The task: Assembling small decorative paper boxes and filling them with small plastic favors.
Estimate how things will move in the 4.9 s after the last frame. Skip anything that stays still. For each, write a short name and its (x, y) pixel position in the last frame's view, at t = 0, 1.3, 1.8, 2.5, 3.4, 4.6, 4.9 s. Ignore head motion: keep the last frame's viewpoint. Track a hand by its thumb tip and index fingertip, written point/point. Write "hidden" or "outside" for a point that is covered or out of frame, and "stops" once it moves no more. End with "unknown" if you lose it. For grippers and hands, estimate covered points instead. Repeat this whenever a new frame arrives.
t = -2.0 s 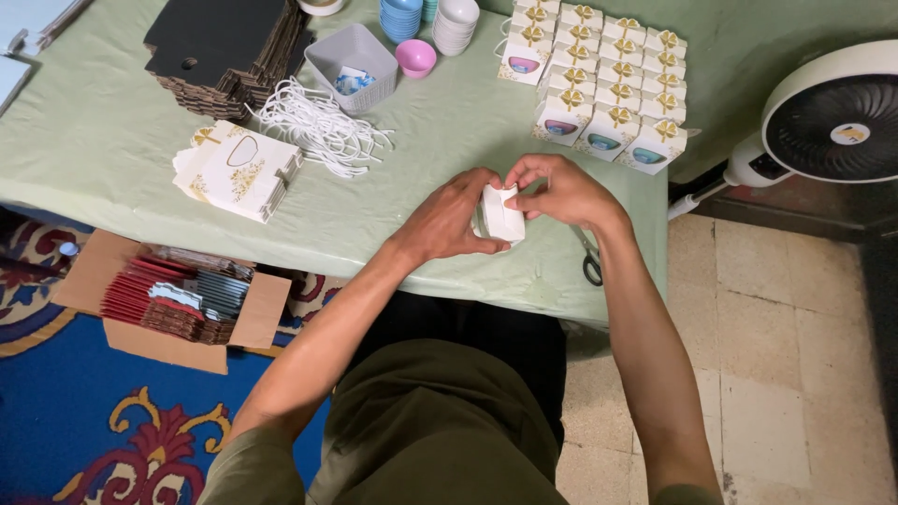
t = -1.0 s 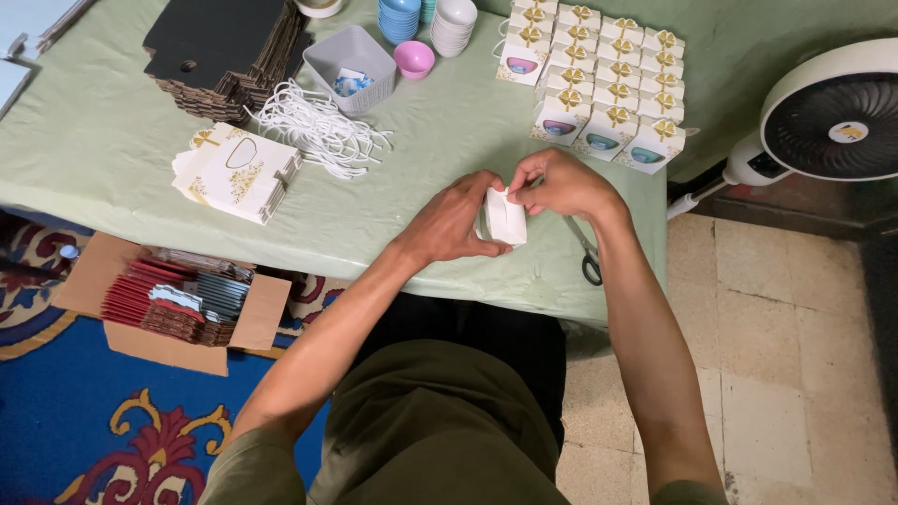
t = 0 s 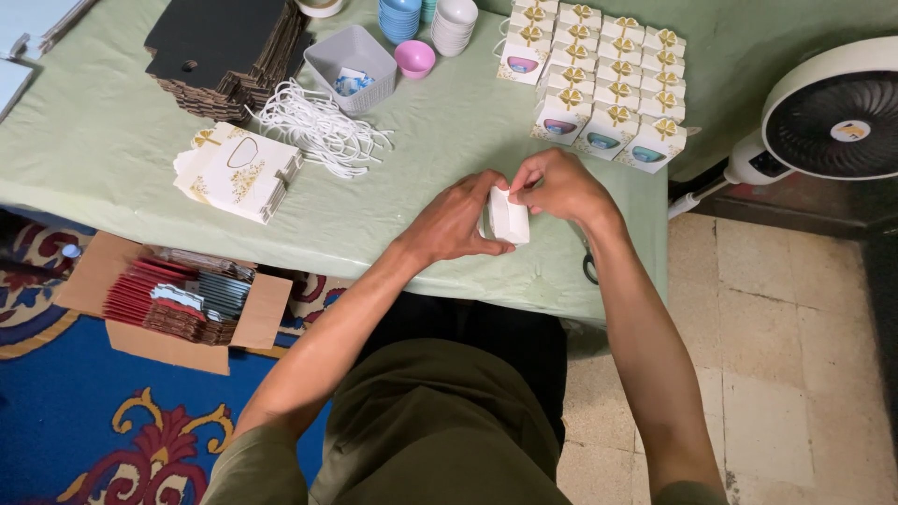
left hand: (508, 251)/(503, 188) (506, 251)/(502, 188) (508, 252)/(505, 189) (507, 246)/(502, 180) (507, 254)/(511, 184) (495, 181)/(489, 215) (498, 182)/(502, 194)

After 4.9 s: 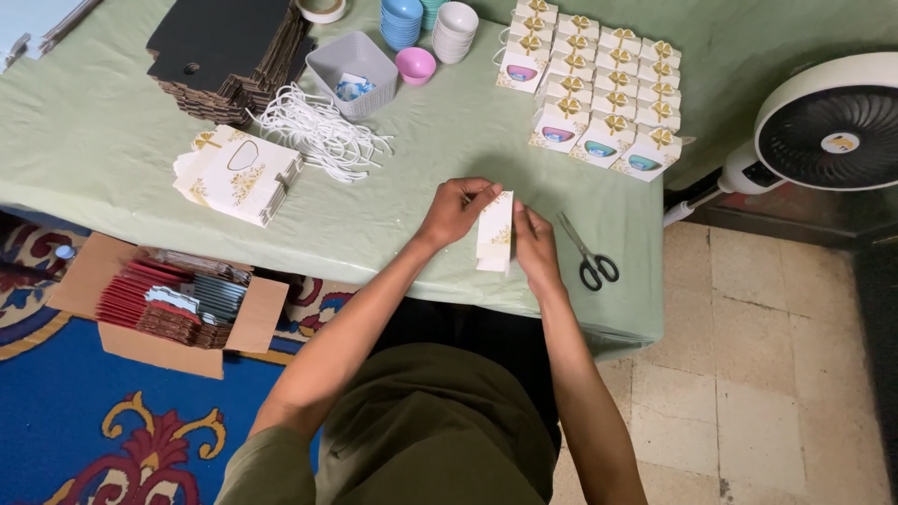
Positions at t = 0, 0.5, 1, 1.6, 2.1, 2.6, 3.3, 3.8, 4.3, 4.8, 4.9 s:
left hand: (498, 187)/(502, 199) (503, 195)/(508, 197) (498, 203)/(513, 210) (501, 202)/(505, 201) (494, 202)/(502, 200) (447, 251)/(461, 273) (475, 219)/(486, 212) (488, 218)/(494, 215) (487, 235)/(496, 237) (493, 242)/(499, 244) (495, 245)/(504, 245)
right hand: (516, 203)/(499, 203) (518, 205)/(513, 202) (527, 208)/(510, 196) (527, 217)/(514, 225) (526, 218)/(514, 221) (525, 218)/(516, 226) (517, 247)/(527, 229) (487, 263)/(504, 244) (510, 240)/(524, 223) (507, 255)/(504, 248) (508, 254)/(506, 251)

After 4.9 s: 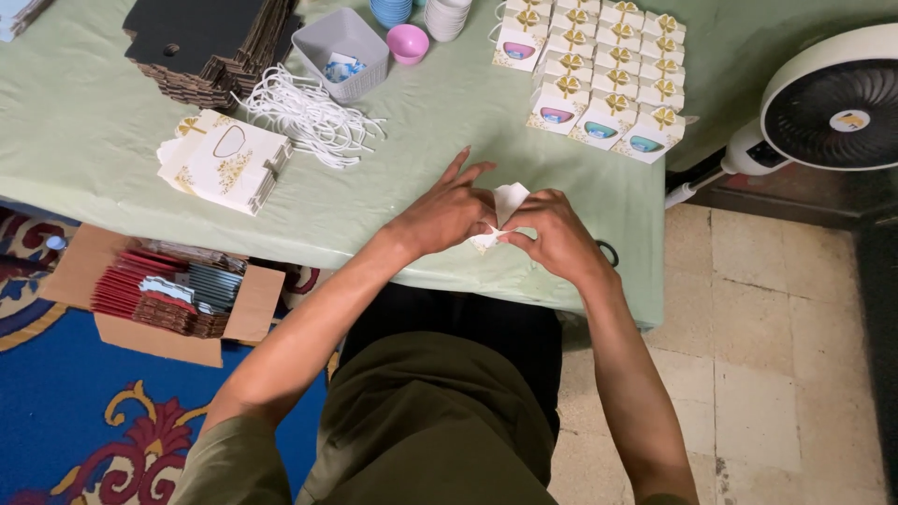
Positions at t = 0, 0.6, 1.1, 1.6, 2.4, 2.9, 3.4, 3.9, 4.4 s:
left hand: (491, 232)/(501, 232) (485, 234)/(494, 236) (487, 231)/(493, 230) (476, 212)/(489, 184) (484, 199)/(488, 199) (486, 195)/(481, 211) (479, 195)/(471, 210) (483, 197)/(477, 211) (483, 195)/(481, 203)
right hand: (505, 242)/(503, 238) (502, 244)/(502, 242) (499, 242)/(498, 234) (505, 233)/(501, 219) (505, 201)/(497, 193) (504, 201)/(500, 198) stops

